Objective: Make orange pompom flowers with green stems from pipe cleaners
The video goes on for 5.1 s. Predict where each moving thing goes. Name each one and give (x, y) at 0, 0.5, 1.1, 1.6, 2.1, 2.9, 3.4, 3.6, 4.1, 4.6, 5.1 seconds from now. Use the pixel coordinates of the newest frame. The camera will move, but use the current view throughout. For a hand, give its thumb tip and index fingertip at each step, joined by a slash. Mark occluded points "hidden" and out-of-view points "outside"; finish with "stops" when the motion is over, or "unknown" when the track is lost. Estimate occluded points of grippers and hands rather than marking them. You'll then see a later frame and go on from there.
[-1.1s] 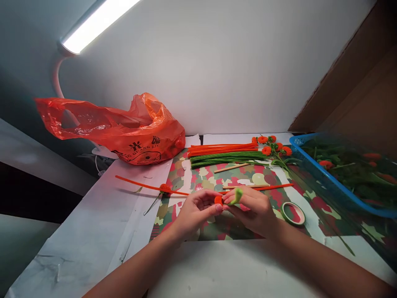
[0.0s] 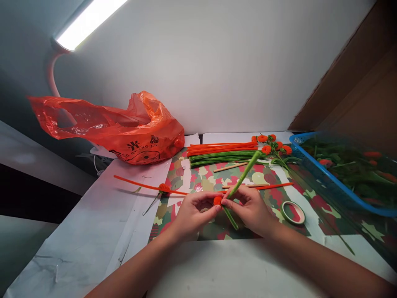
left hand: (222, 206)/(226, 196) (220, 207)/(226, 194) (221, 209)/(228, 196) (219, 211)/(228, 205) (225, 205)/(220, 199) (223, 203)/(221, 205) (227, 207)/(224, 211) (228, 207)/(222, 203) (224, 212)/(224, 201) (222, 206)/(221, 203) (217, 207)/(218, 199)
right hand: (222, 200)/(221, 202) (221, 199)/(225, 197) (222, 200)/(221, 196) (223, 203)/(223, 200) (221, 200)/(219, 196) (225, 206)/(229, 212) (223, 204)/(231, 218) (222, 200)/(231, 214) (225, 197)/(228, 207) (226, 194)/(227, 203) (222, 205)/(219, 204)

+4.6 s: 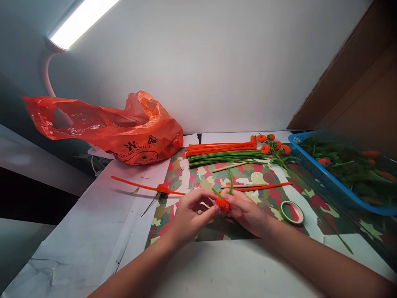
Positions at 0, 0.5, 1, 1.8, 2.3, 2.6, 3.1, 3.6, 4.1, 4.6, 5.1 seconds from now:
orange pompom flower with green pipe cleaner stem: (223, 204) (219, 201) (221, 203) (216, 202) (217, 206) (216, 206) (216, 209) (220, 206) (218, 213) (214, 206) (216, 208)
left hand: (220, 206)/(220, 203) (216, 208)/(216, 199) (215, 209)/(219, 206) (222, 207)/(220, 205) (217, 200)/(216, 204) (216, 197)/(212, 204) (217, 198)/(217, 203) (225, 212)/(223, 211) (228, 220)/(225, 220) (226, 212)/(216, 206) (219, 202)/(217, 204)
right hand: (224, 194)/(225, 203) (220, 205)/(218, 204) (225, 203)/(219, 203) (227, 207)/(217, 207) (221, 196)/(216, 196) (224, 199)/(219, 204) (227, 208)/(218, 210) (225, 205)/(218, 205) (220, 206)/(216, 208) (221, 211)/(218, 207) (227, 204)/(223, 206)

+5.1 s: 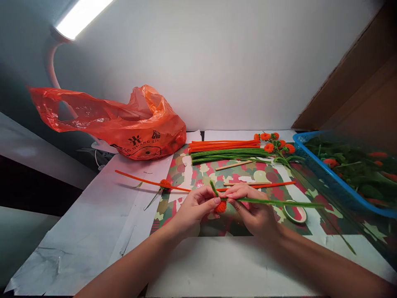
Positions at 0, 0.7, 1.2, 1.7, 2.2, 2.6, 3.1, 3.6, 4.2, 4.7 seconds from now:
left hand: (223, 199)/(221, 200) (224, 198)/(222, 202) (226, 201)/(222, 203) (221, 197)/(225, 195) (227, 204)/(222, 200) (227, 206)/(219, 201) (224, 201)/(223, 203) (222, 202)/(219, 202) (217, 206)/(212, 213) (220, 201)/(223, 197)
right hand: (231, 201)/(228, 202) (224, 204)/(222, 204) (229, 202)/(217, 202) (231, 202)/(222, 201) (232, 199)/(227, 201) (234, 204)/(221, 206) (235, 205)/(227, 203) (234, 201)/(232, 204) (229, 196)/(243, 201) (226, 195)/(240, 195)

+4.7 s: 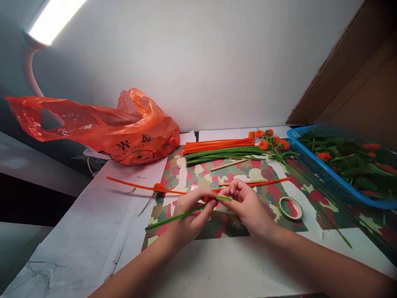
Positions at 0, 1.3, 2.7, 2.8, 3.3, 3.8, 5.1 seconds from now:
orange pompom flower with green pipe cleaner stem: (215, 199) (210, 205) (212, 197) (210, 198) (213, 197) (216, 203) (218, 205)
left hand: (213, 202)/(216, 199) (213, 195)/(209, 201) (211, 197)/(212, 202) (209, 199)/(214, 201) (212, 204)/(219, 201) (213, 205)/(220, 207) (218, 201)/(216, 209)
right hand: (218, 197)/(233, 195) (222, 203)/(214, 204) (219, 196)/(217, 200) (220, 197)/(218, 201) (220, 195)/(222, 205) (215, 203)/(219, 213) (221, 194)/(216, 195)

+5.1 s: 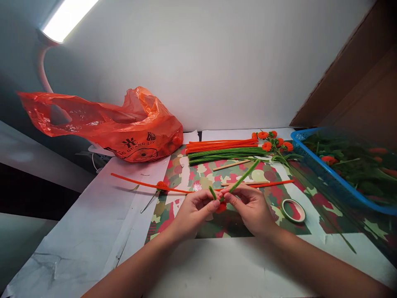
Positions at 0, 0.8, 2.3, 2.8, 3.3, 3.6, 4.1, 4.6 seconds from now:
orange pompom flower with green pipe cleaner stem: (221, 204) (216, 207) (217, 198) (218, 199) (214, 197) stops
left hand: (221, 201)/(219, 208) (220, 196)/(217, 208) (213, 196)/(222, 199) (216, 193)/(214, 197) (210, 197)/(211, 202) (213, 195)/(216, 198) (213, 193)/(212, 199) (208, 191)/(207, 201)
right hand: (225, 194)/(219, 195) (224, 205)/(219, 208) (229, 207)/(221, 207) (230, 210)/(220, 211) (219, 207)/(221, 208) (220, 201)/(225, 201) (228, 208)/(222, 217) (222, 206)/(223, 211)

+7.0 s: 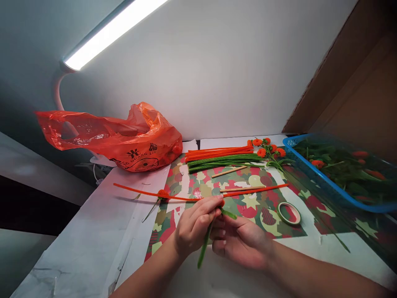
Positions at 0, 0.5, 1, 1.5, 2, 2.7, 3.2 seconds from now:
orange pompom flower with green pipe cleaner stem: (217, 212) (219, 218) (220, 213) (215, 201) (222, 216) (218, 207) (218, 207)
left hand: (216, 217)/(224, 218) (220, 201)/(221, 201) (222, 210)/(229, 210) (216, 199)/(218, 202) (225, 210)/(222, 213) (220, 203)/(219, 207) (218, 204)/(219, 207)
right hand: (221, 216)/(219, 219) (221, 198)/(214, 193) (224, 195)/(224, 196) (228, 205)/(227, 205) (229, 209)/(227, 209) (226, 214)/(215, 208) (221, 213)/(218, 217)

